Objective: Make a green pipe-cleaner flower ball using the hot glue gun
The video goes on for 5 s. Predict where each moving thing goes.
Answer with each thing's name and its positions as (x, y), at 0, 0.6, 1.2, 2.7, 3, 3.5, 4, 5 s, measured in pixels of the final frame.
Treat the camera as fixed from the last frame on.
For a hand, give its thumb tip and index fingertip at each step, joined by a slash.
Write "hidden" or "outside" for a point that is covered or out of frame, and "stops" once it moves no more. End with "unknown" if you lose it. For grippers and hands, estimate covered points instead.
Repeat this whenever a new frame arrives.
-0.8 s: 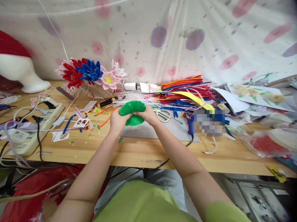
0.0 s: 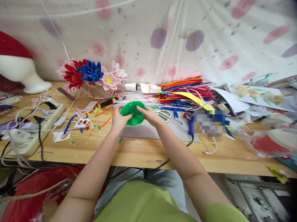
green pipe-cleaner disc: (133, 113) (125, 107) (130, 114) (137, 123) (137, 123) (141, 124) (142, 123) (149, 123)
left hand: (132, 114)/(124, 106) (127, 109)/(120, 104) (129, 114)/(121, 107) (133, 123)/(133, 123) (131, 123)/(131, 120) (135, 121)/(136, 116) (136, 121)/(135, 114) (143, 121)/(147, 117)
right hand: (137, 107)/(134, 108) (145, 103)/(149, 106) (135, 114)/(137, 108) (140, 116)/(140, 111) (138, 117)/(139, 111) (142, 118)/(143, 114) (142, 118)/(143, 115) (150, 117)/(151, 111)

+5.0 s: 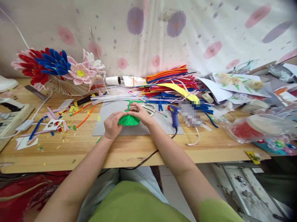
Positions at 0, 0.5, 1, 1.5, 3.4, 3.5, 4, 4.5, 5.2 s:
green pipe-cleaner disc: (129, 120) (130, 113) (122, 118) (122, 118) (135, 116) (131, 116) (124, 115) (125, 118) (126, 118)
left hand: (122, 118)/(125, 114) (115, 109)/(117, 108) (125, 116)/(123, 112) (125, 116)/(123, 112) (116, 109)/(124, 112) (117, 112)/(126, 111) (122, 113)/(115, 107) (124, 115)/(116, 108) (124, 116)/(117, 105)
right hand: (128, 113)/(131, 107) (133, 105)/(136, 104) (124, 116)/(126, 108) (124, 116)/(127, 107) (131, 106)/(128, 111) (132, 107)/(127, 113) (125, 115)/(133, 96) (125, 118)/(131, 102) (125, 119)/(131, 102)

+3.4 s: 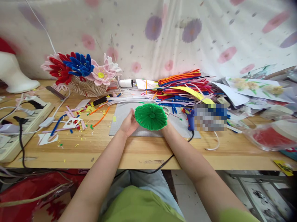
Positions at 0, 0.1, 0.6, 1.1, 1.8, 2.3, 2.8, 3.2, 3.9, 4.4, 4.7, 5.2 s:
green pipe-cleaner disc: (151, 117) (148, 116) (142, 114) (141, 118) (141, 118) (141, 116) (141, 116) (142, 115) (141, 116) (141, 116) (141, 117) (141, 120)
left hand: (136, 108)/(142, 111) (138, 111)/(143, 110) (140, 112)/(132, 106) (140, 115)/(132, 108) (140, 116)/(133, 105) (139, 116)/(131, 106) (137, 117)/(129, 105) (137, 116)/(130, 104) (133, 108)/(130, 108) (130, 107)/(133, 109) (132, 111)/(129, 110) (137, 115)/(138, 114)
right hand: (148, 106)/(144, 111) (149, 107)/(143, 113) (144, 114)/(151, 96) (141, 118)/(147, 103) (141, 119)/(146, 103) (141, 116)/(148, 103) (139, 117)/(146, 102) (140, 115)/(148, 102) (141, 117)/(147, 104) (142, 116)/(146, 105) (146, 113)/(147, 105) (144, 115)/(142, 112)

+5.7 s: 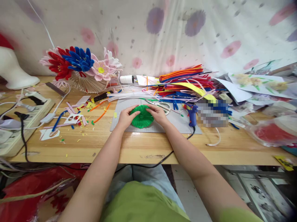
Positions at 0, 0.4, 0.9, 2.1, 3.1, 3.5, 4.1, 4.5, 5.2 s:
green pipe-cleaner disc: (142, 117) (142, 118) (141, 118) (144, 118) (139, 117) (141, 114) (139, 112) (141, 109) (139, 113)
left hand: (139, 112)/(139, 106) (137, 111)/(138, 109) (137, 111)/(139, 108) (132, 108)/(133, 108) (135, 116)/(132, 119) (137, 114)/(134, 117) (136, 114)/(136, 114) (143, 117)/(141, 116) (137, 115)/(134, 116)
right hand: (146, 109)/(142, 106) (145, 111)/(141, 107) (143, 111)/(140, 109) (150, 111)/(152, 115) (147, 119)/(150, 121) (147, 115)/(148, 118) (144, 119)/(146, 120) (142, 117)/(148, 117) (145, 113)/(149, 117)

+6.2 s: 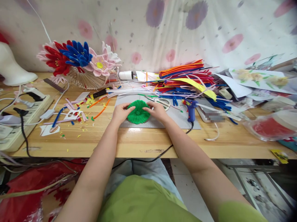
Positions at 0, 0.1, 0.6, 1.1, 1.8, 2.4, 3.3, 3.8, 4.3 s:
left hand: (134, 107)/(134, 105) (133, 106)/(134, 104) (133, 106)/(134, 105) (136, 106)/(135, 105) (137, 106)/(137, 104) (138, 105)/(137, 104) (137, 106)/(138, 103) (136, 102)/(135, 100) (124, 99)/(123, 97)
right hand: (143, 108)/(144, 107) (141, 107)/(141, 104) (142, 105)/(141, 104) (140, 105)/(140, 103) (141, 103)/(139, 103) (144, 104)/(142, 104) (144, 106)/(143, 105) (146, 104)/(145, 103) (154, 102)/(154, 105)

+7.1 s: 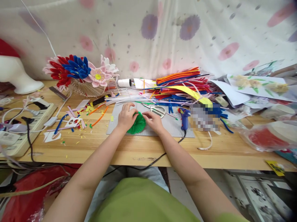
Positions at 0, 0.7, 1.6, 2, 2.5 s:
left hand: (137, 114)/(138, 113) (128, 108)/(128, 108) (118, 112)/(112, 110) (126, 109)/(126, 109) (135, 123)/(132, 111)
right hand: (143, 116)/(141, 115) (145, 111)/(144, 113) (151, 108)/(152, 111) (139, 105)/(141, 106) (146, 118)/(148, 112)

